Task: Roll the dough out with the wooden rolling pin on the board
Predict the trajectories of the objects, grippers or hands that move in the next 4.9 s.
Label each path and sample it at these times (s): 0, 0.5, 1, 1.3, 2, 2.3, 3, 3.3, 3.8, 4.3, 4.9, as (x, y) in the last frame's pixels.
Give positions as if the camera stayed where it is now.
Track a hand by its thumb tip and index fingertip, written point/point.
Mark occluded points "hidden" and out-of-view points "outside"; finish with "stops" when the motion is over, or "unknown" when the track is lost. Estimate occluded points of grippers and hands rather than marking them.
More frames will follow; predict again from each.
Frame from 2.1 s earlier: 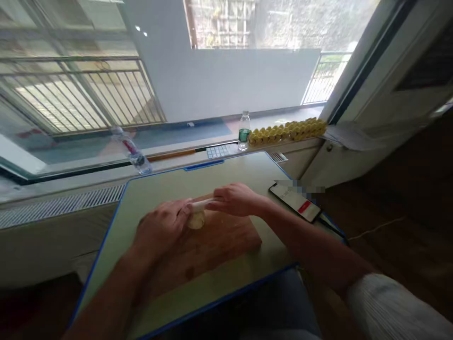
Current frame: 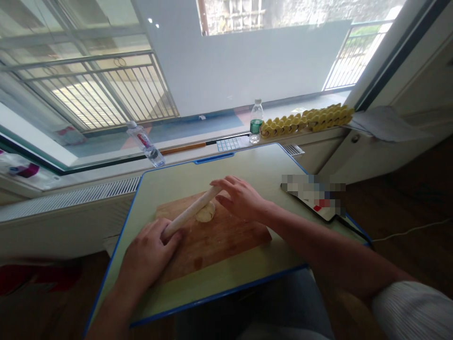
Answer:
wooden rolling pin: (191, 212) (183, 220) (193, 225) (193, 224) (211, 218) (217, 219) (219, 225) (217, 230) (220, 231) (221, 235) (222, 222)
piece of pale dough: (205, 212) (205, 212) (205, 212) (211, 219) (214, 231) (214, 231) (215, 231) (213, 233) (215, 228) (215, 227) (215, 232)
left hand: (183, 229)/(174, 235) (178, 238)/(171, 236) (186, 244)/(182, 242) (186, 244)/(180, 247) (208, 227)/(206, 222) (203, 212)/(204, 218) (202, 221)/(200, 227) (198, 215)/(199, 219) (202, 203)/(200, 206) (206, 207)/(204, 210) (208, 204)/(211, 203)
right hand: (218, 196)/(210, 184) (223, 194)/(224, 186) (230, 195)/(232, 190) (218, 223)/(216, 207) (227, 204)/(238, 203) (233, 212)/(248, 219) (239, 212)/(247, 222) (234, 216)/(250, 222) (236, 212)/(249, 222) (236, 219)/(249, 229) (239, 207)/(250, 220)

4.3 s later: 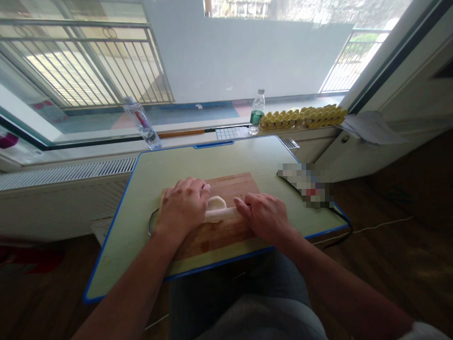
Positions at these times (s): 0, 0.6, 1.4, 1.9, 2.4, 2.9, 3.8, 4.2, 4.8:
wooden rolling pin: (220, 214) (222, 203) (222, 194) (222, 195) (222, 195) (220, 199) (220, 206) (220, 211) (221, 217)
left hand: (208, 187)/(205, 191) (210, 185)/(211, 185) (208, 178)/(208, 177) (209, 182)/(211, 178) (208, 182)/(209, 178) (205, 187)/(207, 183) (203, 194)/(207, 188) (201, 199)/(205, 195) (205, 212)/(205, 203)
right hand: (236, 200)/(247, 210) (239, 190)/(248, 203) (237, 182)/(249, 197) (236, 183)/(245, 195) (235, 182)/(247, 195) (234, 185)/(244, 196) (234, 193)/(244, 204) (233, 195)/(244, 204) (237, 207)/(238, 199)

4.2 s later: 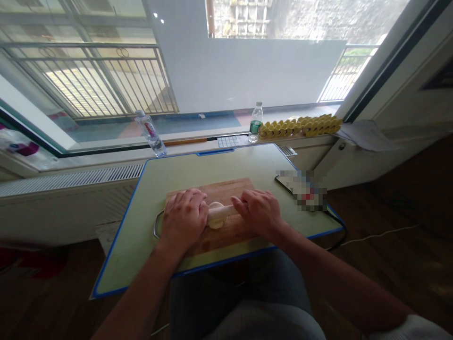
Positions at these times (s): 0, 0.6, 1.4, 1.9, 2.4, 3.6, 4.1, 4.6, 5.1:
wooden rolling pin: (220, 212) (221, 219) (223, 222) (218, 208) (219, 215) (218, 210) (214, 205) (215, 208) (218, 208)
left hand: (202, 202)/(207, 198) (206, 213)/(206, 205) (208, 220)/(206, 208) (203, 197)/(201, 189) (201, 208)/(196, 198) (203, 212)/(199, 197) (203, 201)/(202, 191) (200, 214)/(204, 198) (202, 208)/(203, 199)
right hand: (233, 198)/(243, 206) (236, 209)/(237, 202) (238, 215)/(241, 198) (229, 192)/(234, 184) (235, 207)/(236, 196) (235, 211)/(237, 193) (227, 196)/(229, 183) (232, 204)/(226, 199) (235, 208)/(234, 194)

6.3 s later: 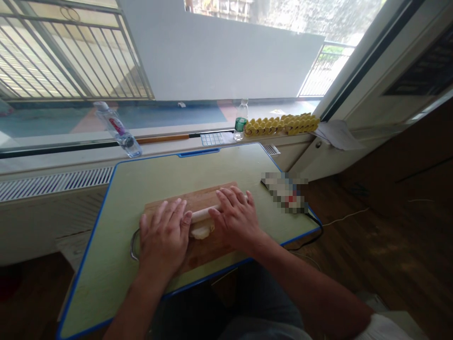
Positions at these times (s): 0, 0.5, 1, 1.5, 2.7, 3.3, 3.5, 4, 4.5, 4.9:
wooden rolling pin: (200, 215) (204, 219) (207, 229) (201, 215) (195, 217) (193, 227) (194, 227) (193, 230) (192, 229) (194, 216)
left hand: (189, 215)/(186, 201) (192, 227)/(185, 206) (195, 249)/(188, 221) (197, 222)/(190, 206) (186, 214)/(182, 203) (197, 231)/(198, 214) (195, 222)/(188, 205) (193, 225)/(188, 209) (191, 221)/(186, 207) (187, 207)/(186, 197)
right hand: (212, 208)/(216, 192) (217, 221)/(220, 199) (223, 241)/(222, 215) (211, 212)/(214, 197) (203, 199)/(207, 189) (206, 202)/(210, 189) (208, 203)/(211, 189) (209, 205)/(211, 187) (205, 203)/(209, 185) (199, 190)/(204, 177)

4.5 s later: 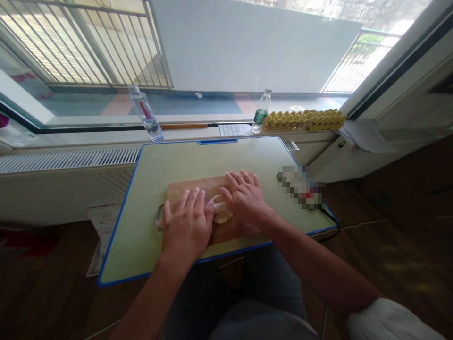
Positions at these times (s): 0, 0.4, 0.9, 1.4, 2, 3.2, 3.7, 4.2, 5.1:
wooden rolling pin: (209, 211) (210, 199) (210, 199) (210, 200) (208, 206) (207, 209) (206, 221) (219, 211) (235, 184)
piece of pale dough: (222, 211) (220, 208) (219, 207) (219, 209) (219, 208) (218, 208) (219, 208) (222, 205) (208, 191)
left hand: (210, 202)/(204, 190) (206, 189)/(204, 181) (206, 188)/(203, 180) (207, 193)/(204, 183) (209, 200)/(204, 187) (211, 206)/(205, 190) (213, 227)/(210, 205) (214, 217)/(218, 208) (206, 195)/(209, 190)
right hand: (222, 187)/(226, 172) (218, 175)/(222, 164) (217, 175)/(221, 164) (217, 179)/(220, 167) (219, 185)/(222, 170) (217, 187)/(222, 174) (224, 213)/(227, 194) (230, 217)/(228, 208) (242, 201)/(243, 197)

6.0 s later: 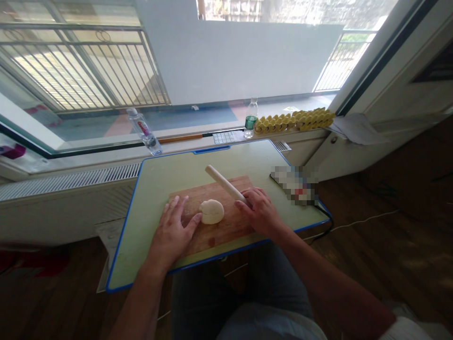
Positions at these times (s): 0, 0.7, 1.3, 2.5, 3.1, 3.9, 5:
wooden rolling pin: (227, 186) (231, 185) (210, 202) (215, 204) (215, 204) (217, 215) (217, 208)
piece of pale dough: (211, 212) (214, 204) (218, 216) (220, 213) stops
left hand: (198, 214)/(186, 198) (221, 206)/(206, 196) (218, 227)/(216, 217) (203, 194)/(201, 183) (203, 192)/(201, 182) (209, 212)/(208, 199) (209, 197)/(205, 187)
right hand: (237, 202)/(238, 200) (240, 201)/(241, 199) (226, 211)/(227, 202) (223, 186)/(224, 172) (222, 186)/(224, 172) (226, 201)/(226, 185) (225, 190)/(228, 177)

